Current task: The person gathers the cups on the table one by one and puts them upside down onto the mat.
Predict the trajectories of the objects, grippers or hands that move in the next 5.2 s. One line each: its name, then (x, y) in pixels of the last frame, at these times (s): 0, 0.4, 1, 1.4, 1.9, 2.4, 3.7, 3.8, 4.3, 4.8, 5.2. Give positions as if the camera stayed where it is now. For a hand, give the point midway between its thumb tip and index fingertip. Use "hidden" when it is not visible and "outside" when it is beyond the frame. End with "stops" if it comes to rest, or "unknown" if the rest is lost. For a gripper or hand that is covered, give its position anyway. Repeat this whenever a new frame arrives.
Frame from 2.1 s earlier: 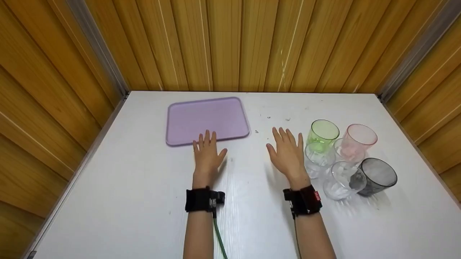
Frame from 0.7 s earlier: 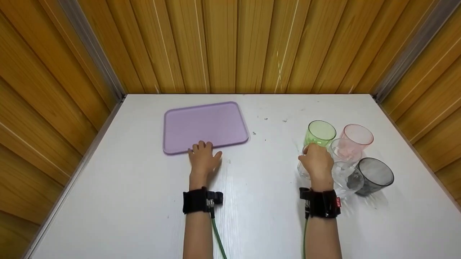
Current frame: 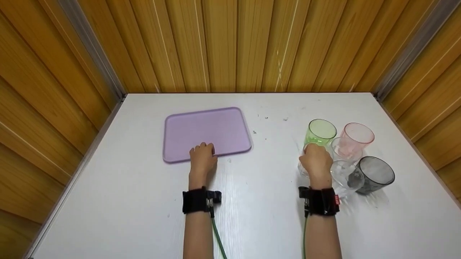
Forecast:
purple plastic tray: (207, 135) (207, 136) (208, 139) (209, 143) (211, 147) (212, 150) (216, 162) stops
small clear faceted cup: (311, 161) (310, 161) (306, 157) (304, 155) (302, 152) (299, 150) (292, 147) (291, 147) (285, 146) (279, 143) (274, 142)
left hand: (218, 157) (217, 159) (217, 162) (216, 167) (216, 173) (218, 178) (224, 191) (225, 189) (238, 156) (240, 144) (244, 144)
right hand: (311, 161) (312, 158) (313, 155) (310, 151) (309, 148) (306, 146) (298, 143) (297, 143) (293, 140) (288, 139) (285, 138)

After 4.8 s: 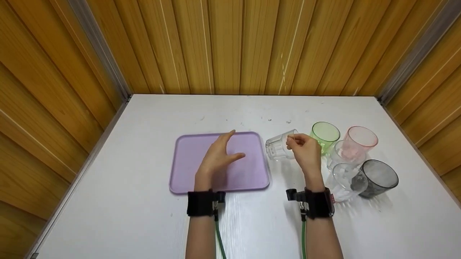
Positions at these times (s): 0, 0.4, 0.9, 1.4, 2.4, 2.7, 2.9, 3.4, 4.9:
small clear faceted cup: (282, 145) (277, 144) (268, 144) (264, 144) (261, 143) (261, 143) (261, 143) (259, 142) (256, 141)
left hand: (243, 144) (248, 145) (255, 149) (258, 149) (256, 149) (255, 148) (255, 149) (253, 148) (252, 144)
right hand: (292, 140) (288, 140) (281, 140) (278, 140) stops

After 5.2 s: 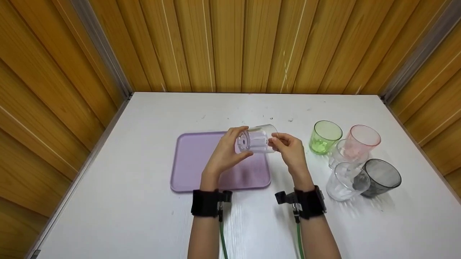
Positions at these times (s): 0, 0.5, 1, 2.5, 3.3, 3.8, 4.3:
right hand: (276, 139) (276, 140) (274, 141) (272, 144) (268, 146) (265, 148) (263, 150)

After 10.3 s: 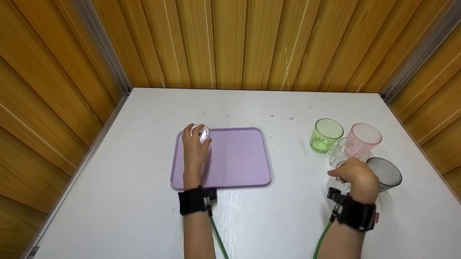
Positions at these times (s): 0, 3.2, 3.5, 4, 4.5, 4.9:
tall clear smooth cup: (348, 180) (338, 178) (330, 174) (323, 168) (318, 164) (314, 160)
left hand: (211, 135) (227, 126) (233, 129) (233, 131) (236, 134) (238, 135)
right hand: (339, 180) (344, 178) (335, 171) (327, 163) (324, 159) (322, 155)

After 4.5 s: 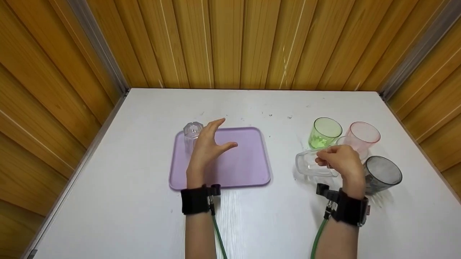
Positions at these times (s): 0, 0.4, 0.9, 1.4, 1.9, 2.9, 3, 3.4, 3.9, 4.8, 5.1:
tall clear smooth cup: (317, 163) (313, 159) (309, 156) (304, 152) (300, 150) (290, 147) (289, 147) (286, 146) (283, 145) (278, 144) (276, 144)
left hand: (235, 134) (237, 135) (237, 136) (240, 137) (244, 138) unknown
right hand: (323, 158) (320, 154) (317, 151) (313, 149) (310, 149) (303, 146) (301, 145) (298, 144) (296, 144) (293, 144) (291, 144)

